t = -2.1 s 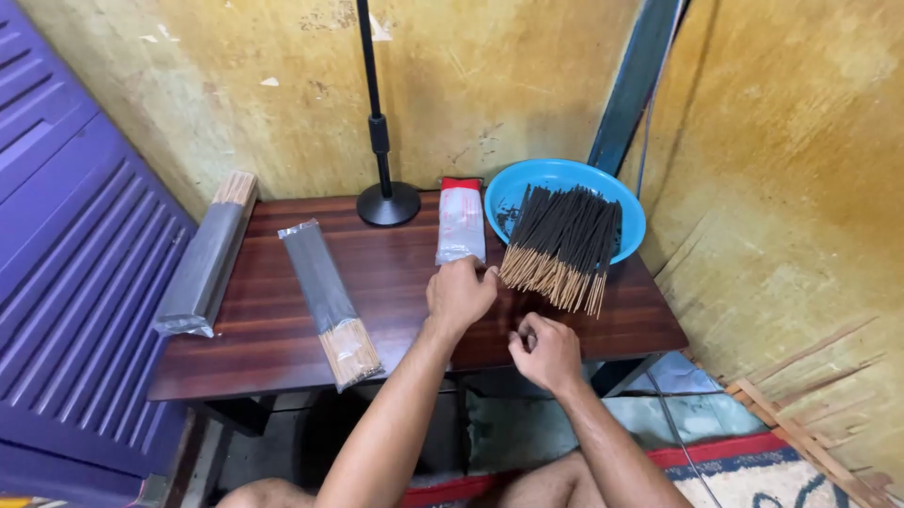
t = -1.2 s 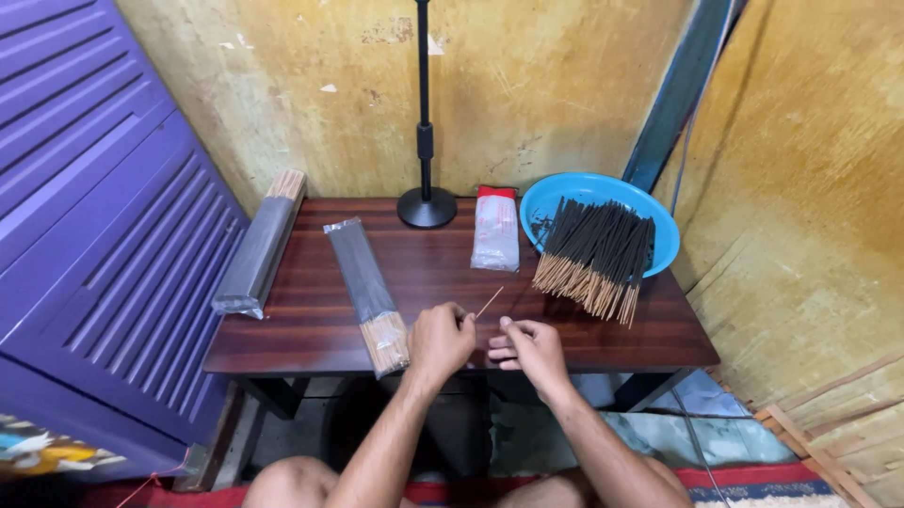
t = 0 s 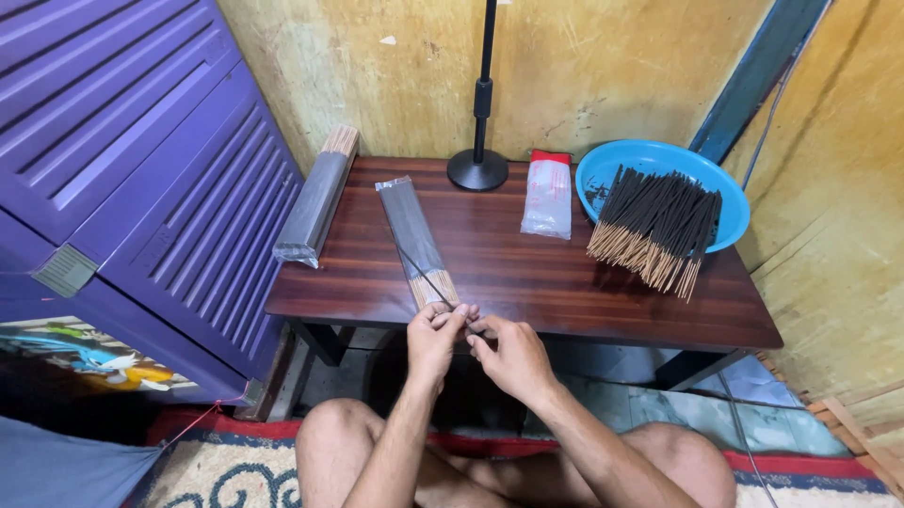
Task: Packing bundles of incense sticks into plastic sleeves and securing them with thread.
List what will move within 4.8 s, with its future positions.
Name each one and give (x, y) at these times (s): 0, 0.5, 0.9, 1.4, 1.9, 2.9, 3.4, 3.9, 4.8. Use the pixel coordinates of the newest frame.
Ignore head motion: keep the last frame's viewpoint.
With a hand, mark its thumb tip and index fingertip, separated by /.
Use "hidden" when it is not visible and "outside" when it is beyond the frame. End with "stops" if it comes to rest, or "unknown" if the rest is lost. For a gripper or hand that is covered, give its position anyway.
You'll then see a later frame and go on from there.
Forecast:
black incense stick: (439, 294) (441, 319) (459, 361) (489, 406) (485, 414) (473, 413) (466, 414) (471, 403) (459, 397)
left hand: (466, 307)/(461, 302) (437, 305)/(432, 305) (409, 309)/(416, 309) (425, 335)/(413, 314) (421, 332)/(419, 323) (423, 330)/(414, 325) (434, 330)/(441, 339) (440, 338)/(449, 347) (441, 347)/(449, 354)
right hand: (474, 342)/(473, 332) (458, 350)/(461, 333) (464, 366)/(456, 370) (468, 368)/(463, 368) (466, 380)/(462, 382) (452, 364)/(449, 366) (454, 384)/(447, 387) (453, 374)/(449, 374) (450, 374)/(436, 383)

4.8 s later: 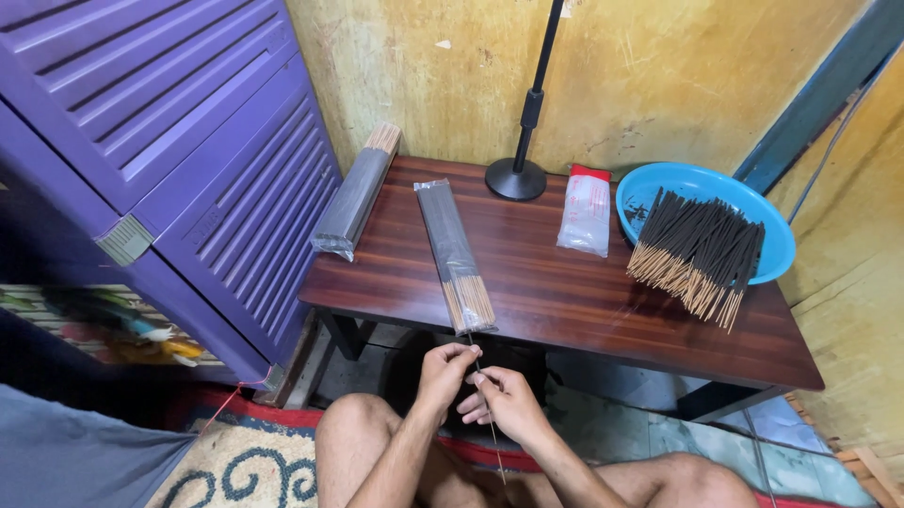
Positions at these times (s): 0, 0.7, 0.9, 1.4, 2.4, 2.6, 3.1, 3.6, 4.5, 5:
black incense stick: (487, 404) (479, 365) (472, 357) (476, 341) (470, 324) (472, 328) (474, 326) (469, 325) hidden hidden
left hand: (473, 351)/(479, 359) (450, 301)/(448, 306) (452, 288)/(450, 259) (458, 286)/(452, 256) stops
right hand: (481, 379)/(466, 387) (480, 353)/(469, 360) (478, 373)/(469, 379) (481, 361)/(473, 367) (470, 332)/(461, 338) (472, 350)/(479, 338) (481, 346)/(479, 328) (479, 342)/(487, 331) (478, 332)/(504, 332) (477, 332)/(503, 333)

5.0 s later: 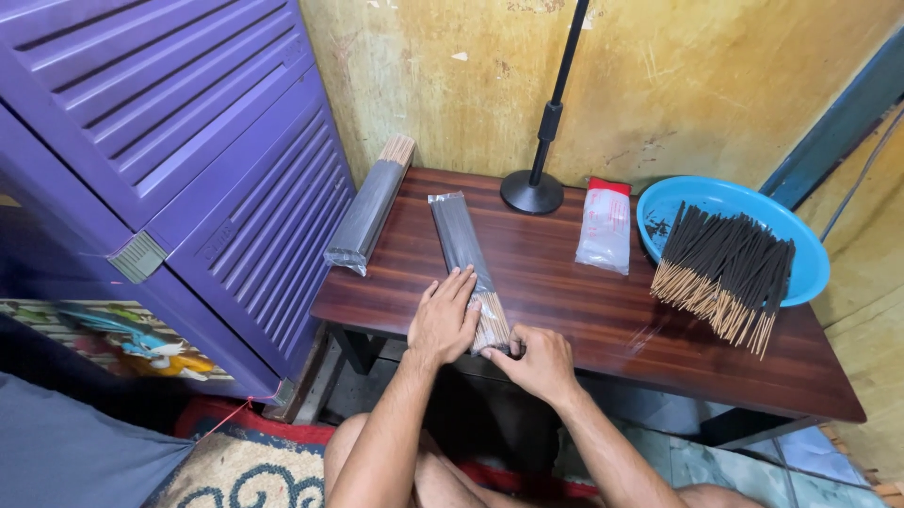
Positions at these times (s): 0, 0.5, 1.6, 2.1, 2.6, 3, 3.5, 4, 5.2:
black incense stick: hidden hidden hidden hidden hidden hidden (667, 285) (570, 303) (486, 363)
left hand: (475, 305)/(473, 276) (476, 305)/(473, 276) (477, 307)/(473, 277) (483, 301)/(476, 278) (649, 305)/(638, 292) (670, 295)/(659, 291) (609, 320)/(603, 316) (527, 355)/(522, 353) (457, 327)/(460, 319)
right hand: (492, 354)/(518, 356) (489, 354)/(518, 355) (502, 352)/(520, 355) (565, 342)/(577, 339) (644, 351)/(653, 351) (645, 349)/(656, 350) (647, 343)/(637, 351) (553, 342)/(546, 336) (505, 384)/(503, 377)

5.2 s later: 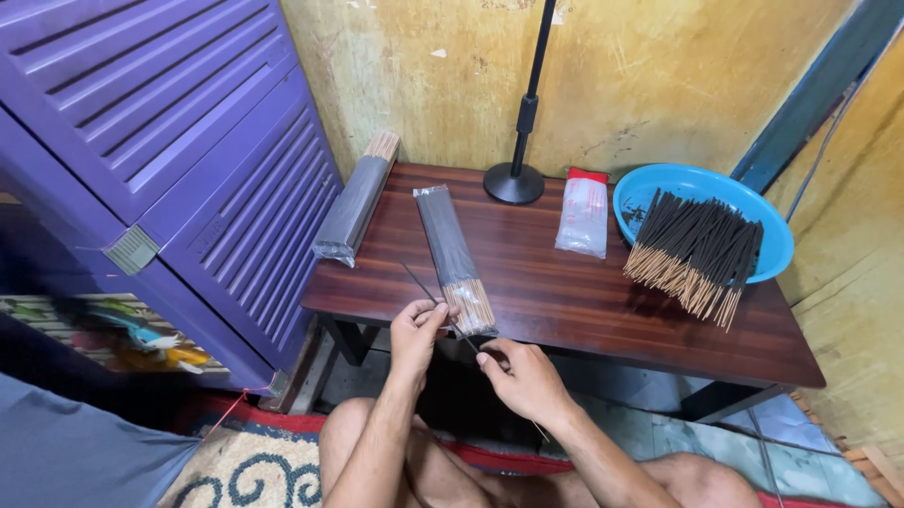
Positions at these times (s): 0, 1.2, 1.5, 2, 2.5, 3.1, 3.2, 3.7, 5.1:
black incense stick: (469, 343) (515, 420) (515, 422) (508, 422) (495, 427) (495, 404) (495, 389) (488, 371) (471, 328)
left hand: (441, 310)/(444, 303) (460, 345)/(455, 322) (460, 333)/(463, 323) (474, 343)/(472, 346) (469, 337)/(480, 349) (462, 338)/(473, 357) (457, 338)/(465, 362) (460, 292)/(455, 261) (460, 287)/(453, 259)
right hand: (486, 361)/(485, 355) (499, 386)/(493, 390) (503, 393)/(497, 397) (488, 369)/(484, 372) (486, 393)/(478, 390) (491, 388)/(486, 378) (492, 379)/(488, 370) (479, 363)/(481, 355) (470, 334)/(469, 343)

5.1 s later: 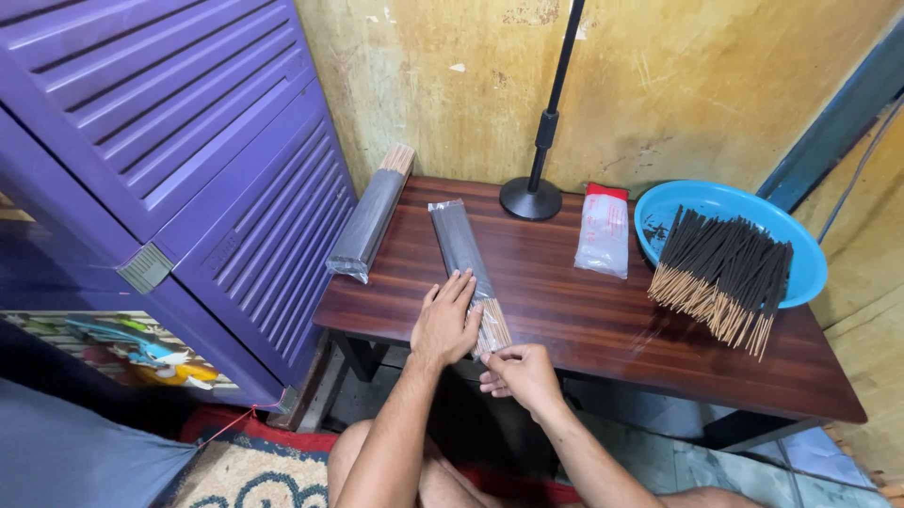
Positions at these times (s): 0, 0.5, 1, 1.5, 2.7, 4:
right hand: (488, 357)/(486, 366) (486, 363)/(484, 372) (494, 374)/(488, 373) (492, 366)/(511, 327) (491, 356)/(519, 293) (494, 358)/(517, 296)

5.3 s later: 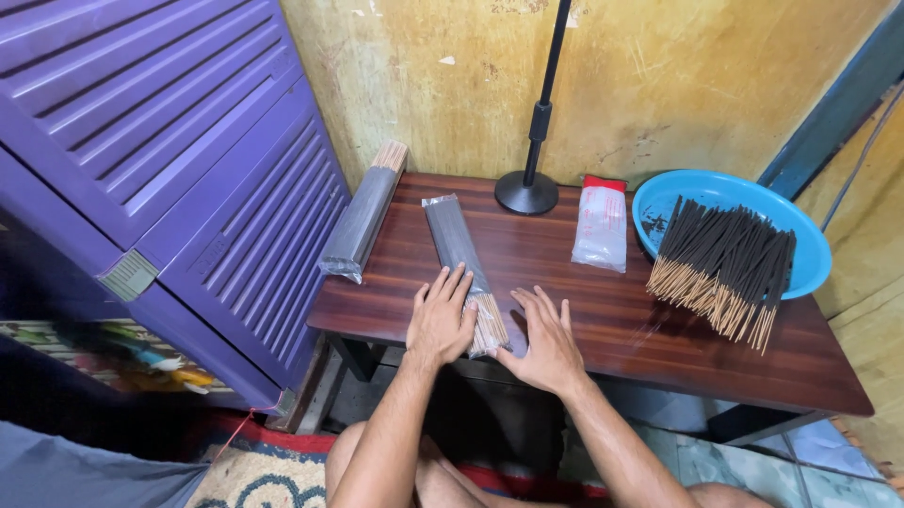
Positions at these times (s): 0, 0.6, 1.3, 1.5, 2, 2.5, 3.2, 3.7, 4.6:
right hand: (499, 353)/(513, 295) (510, 348)/(513, 301) (508, 351)/(514, 304) (503, 353)/(514, 303) (493, 356)/(513, 298) (489, 359)/(517, 294) (662, 356)/(668, 352) (682, 366)/(685, 357) (570, 354)/(562, 344)

